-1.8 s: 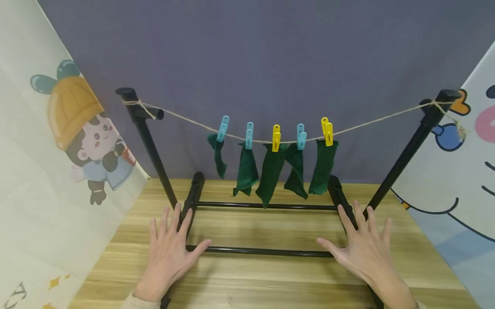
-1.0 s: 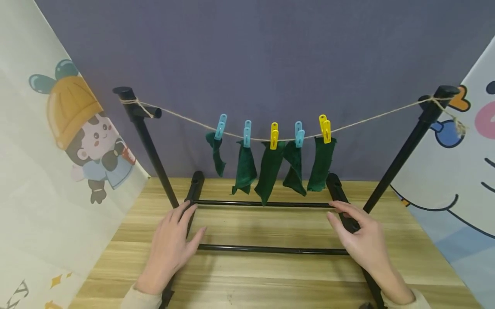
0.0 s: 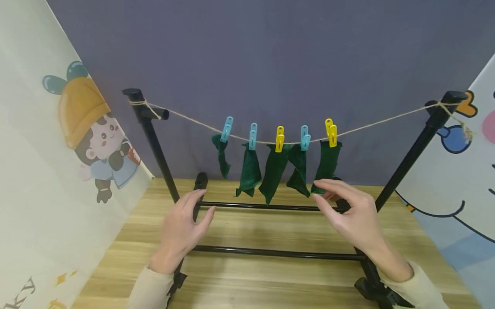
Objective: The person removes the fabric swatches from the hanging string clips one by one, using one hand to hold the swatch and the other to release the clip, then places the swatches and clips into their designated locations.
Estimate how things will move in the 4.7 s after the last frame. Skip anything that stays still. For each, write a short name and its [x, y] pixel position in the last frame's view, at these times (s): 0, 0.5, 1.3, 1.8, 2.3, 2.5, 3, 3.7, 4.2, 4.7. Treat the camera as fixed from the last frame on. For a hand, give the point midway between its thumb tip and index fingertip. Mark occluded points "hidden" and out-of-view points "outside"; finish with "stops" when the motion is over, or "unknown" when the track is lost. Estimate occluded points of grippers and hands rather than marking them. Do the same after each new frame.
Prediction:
left hand: [211, 201] [220, 195] [219, 170] [219, 162] [214, 152] [212, 149] [214, 139] [223, 139] [224, 141] [225, 143]
right hand: [318, 192] [316, 178] [293, 157] [277, 150] [259, 141] [254, 138] [240, 127] [229, 117] [226, 122] [227, 125]

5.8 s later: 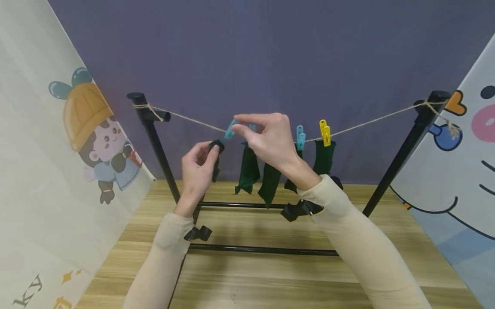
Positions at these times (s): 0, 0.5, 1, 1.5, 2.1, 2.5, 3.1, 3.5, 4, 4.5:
narrow dark green fabric swatch: [217, 160] [214, 162] [215, 165] [213, 167] [212, 171] [212, 175] [212, 177] [214, 182] [216, 191] [215, 195]
light blue clothespin: [230, 130] [232, 125] [237, 127] [240, 129] [244, 143] [243, 160] [245, 167] [250, 171] [257, 177] [262, 183]
left hand: [219, 146] [217, 148] [217, 152] [214, 153] [213, 157] [213, 160] [214, 164] [216, 169] [218, 178] [219, 183]
right hand: [233, 121] [236, 117] [242, 119] [246, 125] [251, 142] [253, 158] [255, 166] [260, 171] [266, 176] [272, 182]

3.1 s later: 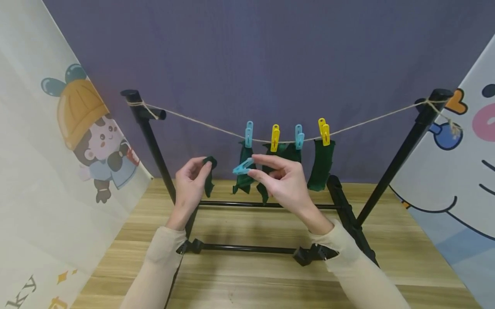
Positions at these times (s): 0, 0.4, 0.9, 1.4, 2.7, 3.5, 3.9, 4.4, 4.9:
narrow dark green fabric swatch: [209, 177] [211, 182] [213, 190] [213, 195] [212, 205] [213, 212] [211, 217] [212, 225] [201, 246]
light blue clothespin: [243, 167] [247, 171] [255, 176] [260, 182] [276, 201] [288, 210] [293, 213] [299, 221] [306, 227]
left hand: [211, 163] [213, 169] [216, 177] [216, 182] [213, 200] [213, 211] [211, 216] [211, 222] [209, 232]
right hand: [252, 166] [257, 170] [264, 176] [270, 182] [287, 199] [299, 208] [303, 212] [310, 217] [317, 224]

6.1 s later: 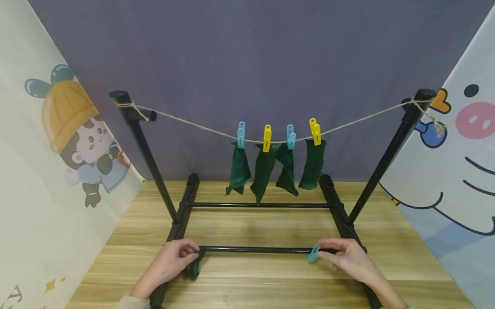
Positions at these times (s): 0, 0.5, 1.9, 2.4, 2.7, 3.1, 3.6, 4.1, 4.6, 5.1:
narrow dark green fabric swatch: [194, 264] [191, 272] [189, 277] stops
light blue clothespin: [315, 252] [315, 263] [302, 269] stops
left hand: [199, 258] [198, 266] [197, 270] [201, 265] [205, 251] [210, 240] [216, 228] [217, 216] [220, 204] [224, 187]
right hand: [320, 250] [323, 263] [314, 271] [312, 264] [310, 250] [305, 239] [296, 226] [288, 216] [282, 208] [272, 189]

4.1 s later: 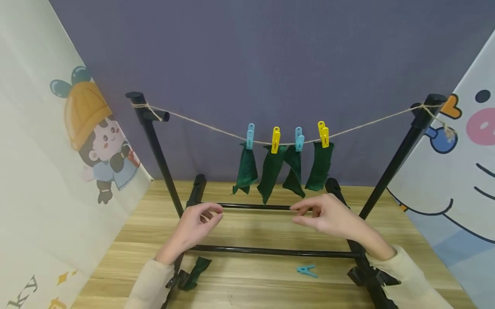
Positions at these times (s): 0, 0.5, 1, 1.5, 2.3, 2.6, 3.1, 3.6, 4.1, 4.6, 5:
wide dark green fabric swatch: [247, 170] [247, 170] [247, 170] [247, 170] [247, 170] [251, 170] [249, 173] [246, 171] [240, 175] [235, 180] [233, 186]
light blue clothespin: [250, 136] [250, 136] [250, 136] [250, 136] [250, 136] [250, 136] [251, 140] [252, 136] [260, 129] [265, 135] [268, 147]
left hand: [224, 215] [227, 204] [232, 187] [240, 174] [244, 155] [247, 154] [249, 157] [247, 157] [240, 161] [235, 166] [230, 169]
right hand: [295, 218] [288, 209] [279, 190] [272, 166] [252, 129] [248, 131] [252, 134] [256, 130] [266, 125] [273, 136] [275, 147]

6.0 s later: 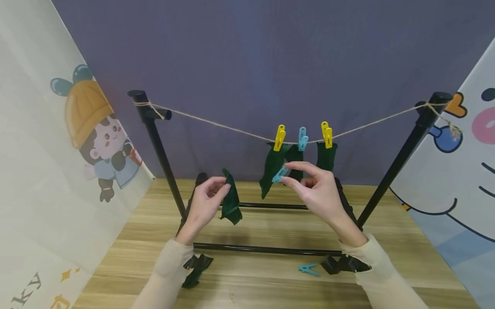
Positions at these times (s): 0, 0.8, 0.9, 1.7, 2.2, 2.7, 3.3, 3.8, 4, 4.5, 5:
wide dark green fabric swatch: [230, 198] [231, 207] [230, 207] [225, 214] [222, 223] [220, 229] [219, 235] [217, 241] [213, 245] [210, 257] [207, 271]
light blue clothespin: [281, 174] [289, 191] [289, 192] [293, 209] [300, 218] [304, 225] [309, 231] [313, 241] [316, 250] [318, 262] [314, 270]
left hand: [230, 184] [230, 194] [229, 195] [224, 201] [222, 208] [222, 213] [222, 219] [219, 226] [218, 232] [219, 244] [217, 262]
right hand: [286, 174] [298, 188] [299, 190] [305, 209] [311, 215] [315, 223] [320, 228] [325, 239] [327, 247] [330, 262] [325, 271]

